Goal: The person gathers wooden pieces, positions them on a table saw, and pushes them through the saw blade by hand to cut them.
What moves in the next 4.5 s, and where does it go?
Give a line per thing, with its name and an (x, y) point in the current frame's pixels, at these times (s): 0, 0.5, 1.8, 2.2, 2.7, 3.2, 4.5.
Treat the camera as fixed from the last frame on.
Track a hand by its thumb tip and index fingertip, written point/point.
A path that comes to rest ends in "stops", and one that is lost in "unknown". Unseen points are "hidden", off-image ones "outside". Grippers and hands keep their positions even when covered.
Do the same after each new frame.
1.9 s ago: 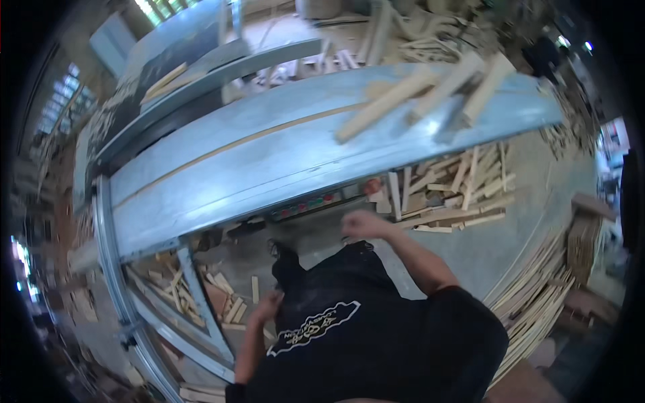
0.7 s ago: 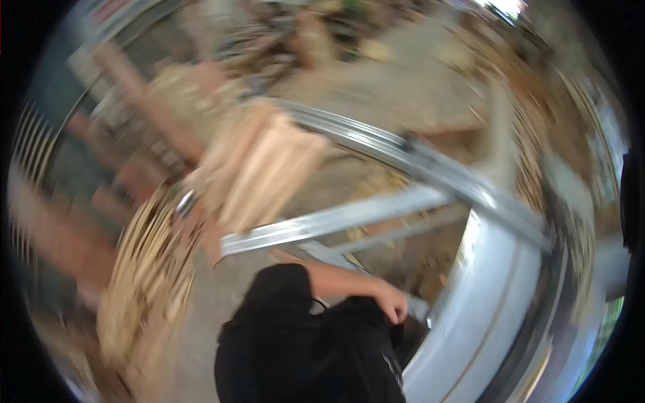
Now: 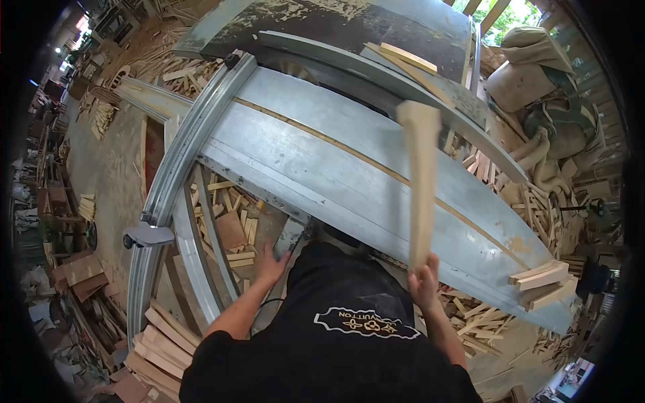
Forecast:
shaped wooden leg blank: (422, 181) (384, 185) (444, 197) (496, 127) (434, 145) (436, 118) hidden
left hand: (286, 252)/(270, 237) (284, 253)/(265, 239) (413, 196)/(429, 180) (482, 152)/(469, 126) (424, 133)/(398, 138) (434, 135)/(422, 130) outside
right hand: (411, 272)/(417, 269) (414, 245)/(415, 238) (458, 245)/(452, 239) (519, 231)/(542, 201) (448, 207)/(461, 192) (457, 161)/(466, 149) (315, 390)/(301, 389)

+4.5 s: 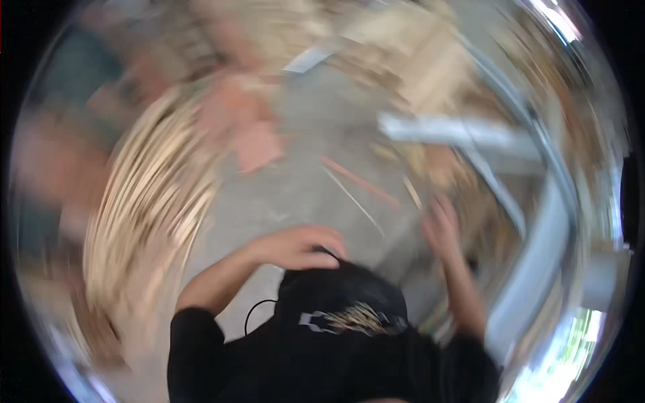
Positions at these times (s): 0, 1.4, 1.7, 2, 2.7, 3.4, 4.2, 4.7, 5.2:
left hand: (336, 267)/(340, 263) (185, 43)/(225, 54) (172, 50)/(213, 56) (176, 51)/(217, 58) (216, 26)/(252, 37) (185, 131)/(189, 132) (229, 108)/(233, 112) (221, 72)/(223, 78) (209, 96)/(213, 100)
right hand: (424, 215)/(423, 197) (143, 67)/(139, 67) (133, 71)/(130, 71) (133, 76)/(130, 77) (149, 63)/(142, 64) (225, 114)/(222, 112) (257, 72)/(263, 74) (242, 51)/(252, 49) (237, 59)/(245, 56)

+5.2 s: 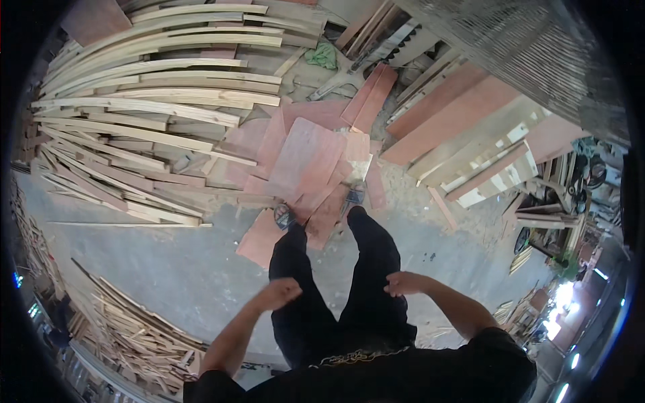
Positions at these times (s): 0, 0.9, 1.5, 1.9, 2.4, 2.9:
wide pink plywood panel: (306, 159) (314, 157) (278, 145) (287, 153) stops
reddish-orange plywood strip: (374, 99) (375, 90) (384, 97) (384, 101) (394, 115) (334, 137)
dark pink plywood strip: (314, 111) (314, 111) (314, 111) (323, 113) (310, 121) (262, 150)
left hand: (300, 290)/(297, 293) (298, 160)/(284, 151) (259, 137)/(250, 128) (307, 114)/(301, 98) (285, 114)/(283, 108) (271, 101)/(270, 95)
right hand: (383, 287)/(390, 290) (349, 98)/(369, 93) (373, 106)/(384, 100) (380, 110)/(388, 107) (400, 125)/(403, 118) (348, 149)/(344, 137)

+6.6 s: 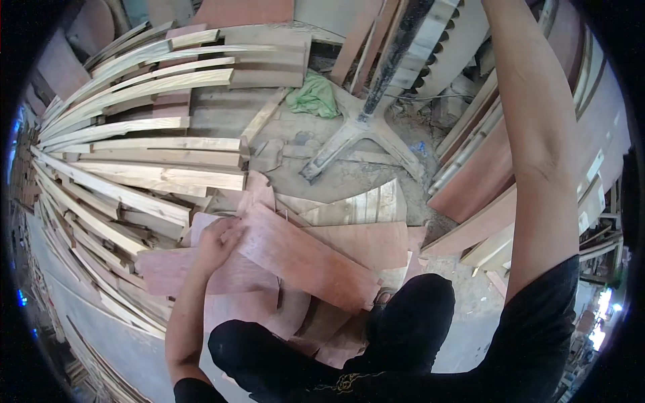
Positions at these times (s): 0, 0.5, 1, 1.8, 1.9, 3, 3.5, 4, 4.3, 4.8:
left hand: (243, 232)/(241, 222) (261, 208)/(261, 198) (276, 240)/(280, 229) (212, 333)/(211, 327) (217, 339)/(217, 334) outside (171, 384)/(169, 375) outside unknown

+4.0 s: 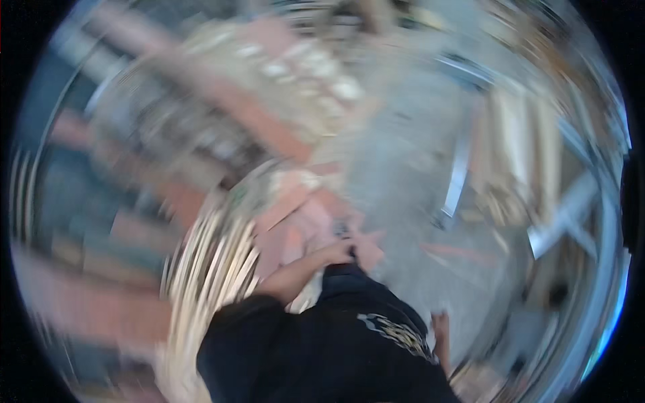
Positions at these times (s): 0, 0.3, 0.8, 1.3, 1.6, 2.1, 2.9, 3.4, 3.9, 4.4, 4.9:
left hand: (353, 258)/(355, 251) (396, 265)/(405, 255) (470, 255)/(467, 263) (478, 271)/(473, 268) (497, 273)/(499, 269) (531, 268)/(530, 267) (558, 271)/(552, 268) (588, 238)/(588, 236) (593, 234)/(595, 230) unknown
right hand: (432, 314)/(436, 308) (434, 312)/(439, 310) (489, 275)/(484, 259) (462, 339)/(467, 340) (470, 347)/(472, 349) (513, 341)/(504, 349) (561, 316)/(558, 319) (584, 311)/(583, 314) (591, 311)/(596, 311) (592, 311)/(597, 313) (595, 306)/(600, 304)

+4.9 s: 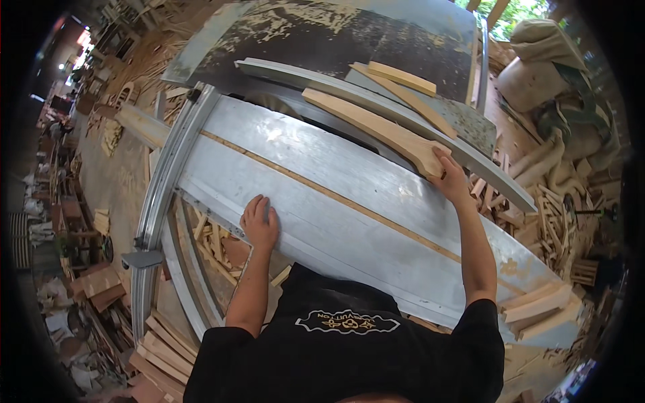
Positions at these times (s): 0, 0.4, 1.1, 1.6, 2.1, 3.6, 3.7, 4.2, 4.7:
shaped wooden leg blank: (381, 127) (346, 110) (327, 103) (322, 101) (319, 102) (308, 104) stops
left hand: (270, 210)/(265, 199) (268, 208)/(263, 197) (252, 195)/(247, 185) (238, 186)/(234, 177) (212, 112)/(211, 110) (246, 86)/(244, 82) stops
right hand: (430, 178)/(436, 157) (392, 154)/(399, 136) (376, 144)/(384, 129) (370, 143)/(376, 125) (389, 122)/(384, 120) (367, 115)/(373, 115) (367, 114)/(374, 115) (367, 113)/(370, 104) (366, 114)/(373, 115)

